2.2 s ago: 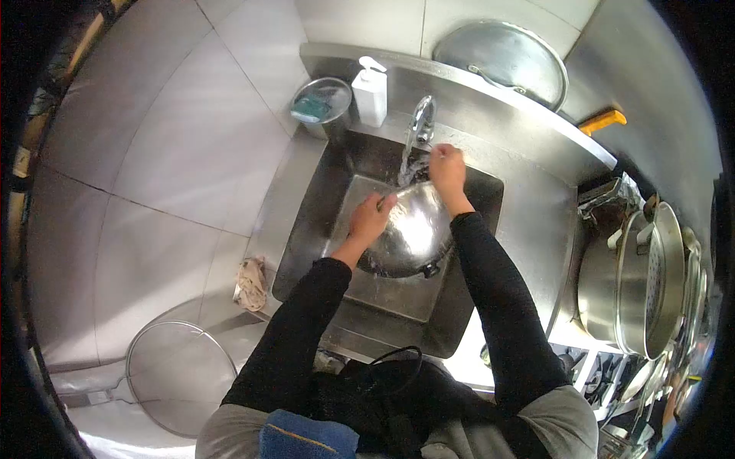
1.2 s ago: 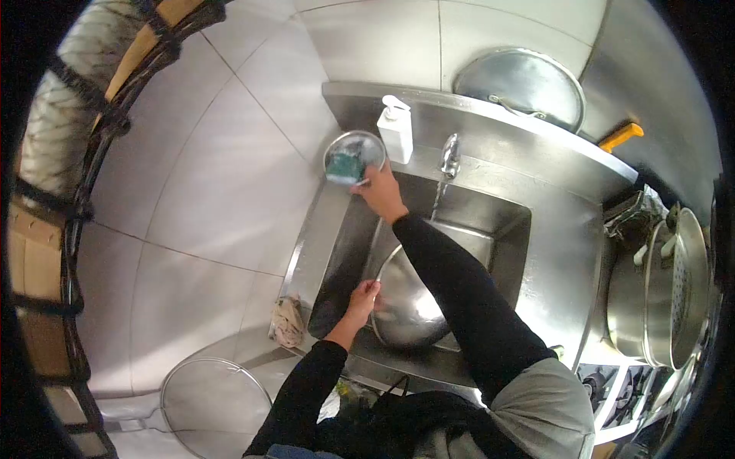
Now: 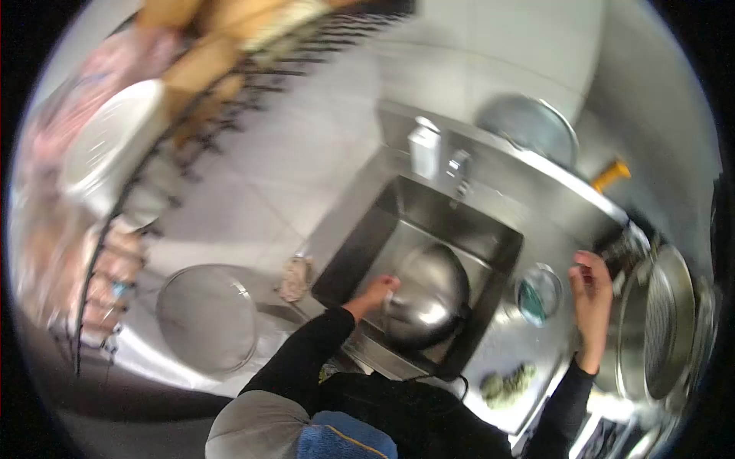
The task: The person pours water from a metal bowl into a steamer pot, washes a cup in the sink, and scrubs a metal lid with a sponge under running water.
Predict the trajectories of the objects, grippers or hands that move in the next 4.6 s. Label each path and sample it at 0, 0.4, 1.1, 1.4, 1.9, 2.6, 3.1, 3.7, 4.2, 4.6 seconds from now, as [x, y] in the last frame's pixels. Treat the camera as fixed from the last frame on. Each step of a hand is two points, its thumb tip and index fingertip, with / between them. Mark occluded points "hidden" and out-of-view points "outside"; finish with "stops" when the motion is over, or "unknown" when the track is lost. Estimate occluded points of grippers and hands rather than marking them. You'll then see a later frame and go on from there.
white paper cup: [124, 155] [124, 155] [525, 299] [513, 382] [484, 336] [458, 345] [462, 343] [463, 339] [474, 341] [467, 337]
clear plastic cup lid: [111, 135] [111, 135] [545, 293] [523, 386] [495, 342] [504, 359] [515, 353] [509, 352] [478, 343] [469, 336]
steel wool scrubber: hidden hidden hidden hidden hidden hidden [466, 349] [524, 346] [483, 350] [477, 352]
left hand: [397, 281]/[396, 286] [402, 296]/[396, 289] [376, 275]/[372, 291] [386, 285]/[384, 298] [482, 310]/[497, 322] [458, 318]/[464, 328] [456, 319]/[469, 326] [452, 317]/[469, 328] [462, 321]/[476, 330] [458, 331]/[468, 323]
right hand: [577, 272]/[581, 259] [91, 112]/[126, 63] [520, 313]/[555, 280] [504, 386]/[529, 383] [476, 352]/[510, 321] [504, 362]/[507, 353] [470, 351]/[481, 351] [517, 346]/[538, 338] [465, 363]/[493, 329] [453, 360]/[487, 322]

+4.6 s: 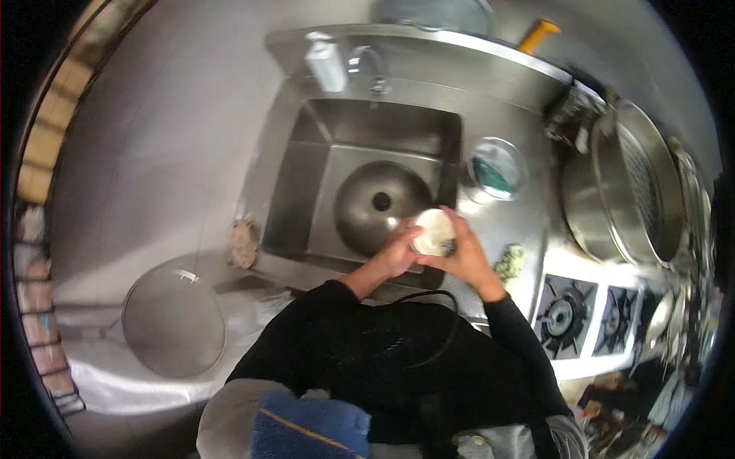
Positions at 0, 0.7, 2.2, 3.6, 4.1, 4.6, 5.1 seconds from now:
domed steel lid with black knob: [382, 208] [382, 208] [382, 208] [382, 208] [381, 204] [384, 189] [398, 200]
green and blue sponge: [490, 177] [490, 177] [487, 162] [373, 117] [437, 188] [491, 122] [376, 189]
white paper cup: [432, 232] [486, 231] [249, 191] stops
clear plastic cup lid: [433, 231] [486, 230] [244, 190] stops
steel wool scrubber: [448, 246] [530, 238] hidden hidden [427, 202] hidden hidden
left hand: [420, 229]/[429, 218] [475, 212]/[470, 193] [232, 207]/[239, 210] [343, 105]/[373, 115] [334, 199]/[345, 205] [333, 184]/[345, 195] [353, 184]/[357, 200]
right hand: [425, 262]/[446, 208] [517, 231]/[526, 230] [494, 173]/[498, 155] [367, 110]/[377, 108] [423, 189]/[428, 185] [487, 128]/[487, 119] [380, 188]/[390, 170]

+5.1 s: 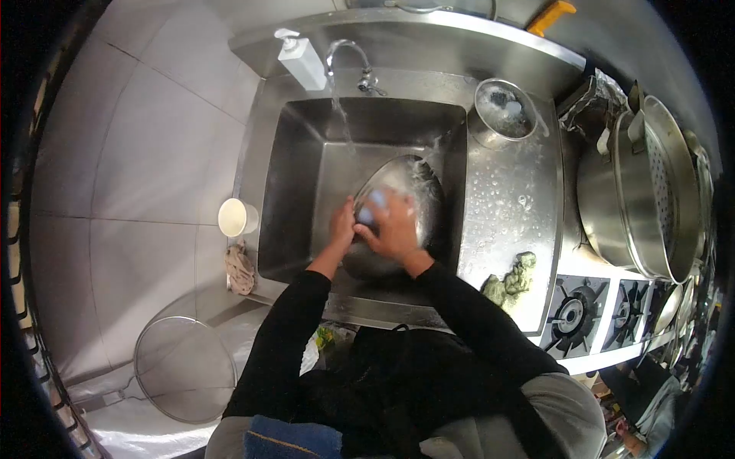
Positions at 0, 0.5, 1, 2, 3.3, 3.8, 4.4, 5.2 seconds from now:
domed steel lid with black knob: [397, 213] [389, 221] [395, 216] [384, 217] [383, 216] [394, 222] [394, 222] [388, 216]
green and blue sponge: [372, 208] [416, 159] [367, 207] [359, 220] [420, 192] [380, 194] [386, 177] [385, 211]
left hand: [347, 197]/[354, 211] [348, 211]/[353, 227] [347, 204]/[351, 217] [344, 189]/[355, 199] [365, 175]/[347, 189] [354, 187]/[357, 196] [351, 201]/[353, 220] [362, 178]/[350, 193]
right hand: [376, 207]/[386, 185] [400, 174]/[405, 168] [368, 219]/[367, 206] [391, 192]/[388, 181] [415, 195]/[421, 192] [395, 196]/[400, 183] [391, 189]/[394, 177] [406, 210]/[413, 195]

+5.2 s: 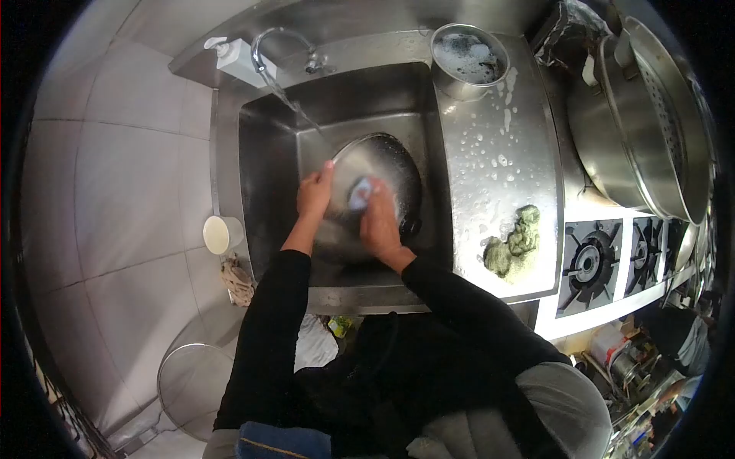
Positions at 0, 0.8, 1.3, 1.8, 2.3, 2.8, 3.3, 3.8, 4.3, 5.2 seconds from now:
green and blue sponge: [362, 193] [393, 141] [338, 183] [421, 164] [401, 147] [380, 152] [338, 181] [393, 137] [338, 200] [416, 157]
left hand: [331, 164]/[324, 181] [330, 179]/[335, 188] [322, 181]/[328, 189] [310, 182]/[319, 196] [313, 190]/[320, 204] [316, 189]/[323, 197] [327, 193]/[322, 200] [333, 193]/[334, 199] [323, 191]/[335, 201] [302, 201]/[314, 210]
right hand: [384, 186]/[388, 169] [392, 137]/[400, 131] [342, 191]/[343, 169] [411, 162]/[416, 164] [394, 151]/[400, 146] [378, 160]/[388, 147] [340, 186]/[343, 173] [386, 135]/[394, 139] [344, 206]/[345, 184] [409, 158]/[411, 157]

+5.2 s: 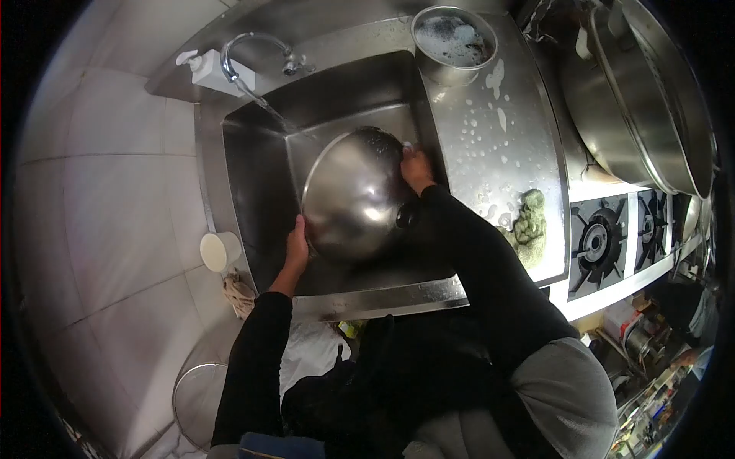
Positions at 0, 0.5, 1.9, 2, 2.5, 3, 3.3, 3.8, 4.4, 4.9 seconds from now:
domed steel lid with black knob: [356, 194] [361, 196] [374, 200] [367, 207] [363, 206] [365, 197] [357, 194] [349, 193] [362, 203] [362, 206]
green and blue sponge: [409, 149] [372, 139] [325, 203] [359, 150] [390, 132] [340, 197] [384, 173] [333, 203] [347, 157] [360, 151]
left hand: [296, 209]/[310, 216] [308, 182]/[321, 199] [321, 202]/[334, 218] [317, 213]/[331, 225] [315, 183]/[320, 187] [311, 181]/[314, 194] [305, 173]/[309, 186] [298, 163]/[303, 173] [302, 179]/[321, 182] [304, 186]/[315, 189]
right hand: [402, 151]/[404, 150] [367, 155]/[369, 145] [333, 209]/[325, 191] [359, 162]/[364, 152] [391, 140]/[395, 139] [346, 212]/[344, 194] [373, 188]/[379, 173] [344, 206]/[344, 182] [350, 165]/[355, 145] [357, 159]/[364, 147]

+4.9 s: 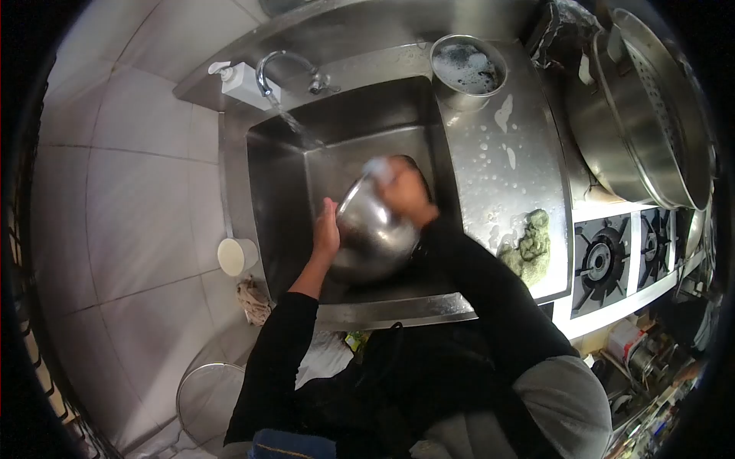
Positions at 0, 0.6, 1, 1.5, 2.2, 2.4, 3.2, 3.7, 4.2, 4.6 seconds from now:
domed steel lid with black knob: [378, 221] [371, 213] [375, 207] [378, 218] [383, 217] [370, 210] [376, 210] [380, 214] [387, 214] [378, 218]
green and blue sponge: [379, 170] [417, 189] [348, 211] [372, 169] [394, 166] [373, 171] [388, 188] [407, 154] [341, 218] [426, 157]
left hand: [325, 199]/[333, 203] [329, 192]/[329, 204] [317, 193]/[330, 197] [331, 207]/[342, 216] [332, 237]/[347, 242] [313, 197]/[329, 201] [328, 185]/[334, 200] [330, 197]/[333, 206] [337, 201]/[350, 209] [325, 224]/[341, 228]
right hand: [376, 177]/[383, 166] [405, 197]/[416, 189] [361, 216]/[357, 202] [377, 177]/[379, 168] [397, 170]/[394, 167] [373, 183]/[375, 180] [386, 202]/[389, 189] [406, 162]/[410, 162] [351, 234]/[343, 219] [426, 158]/[429, 156]

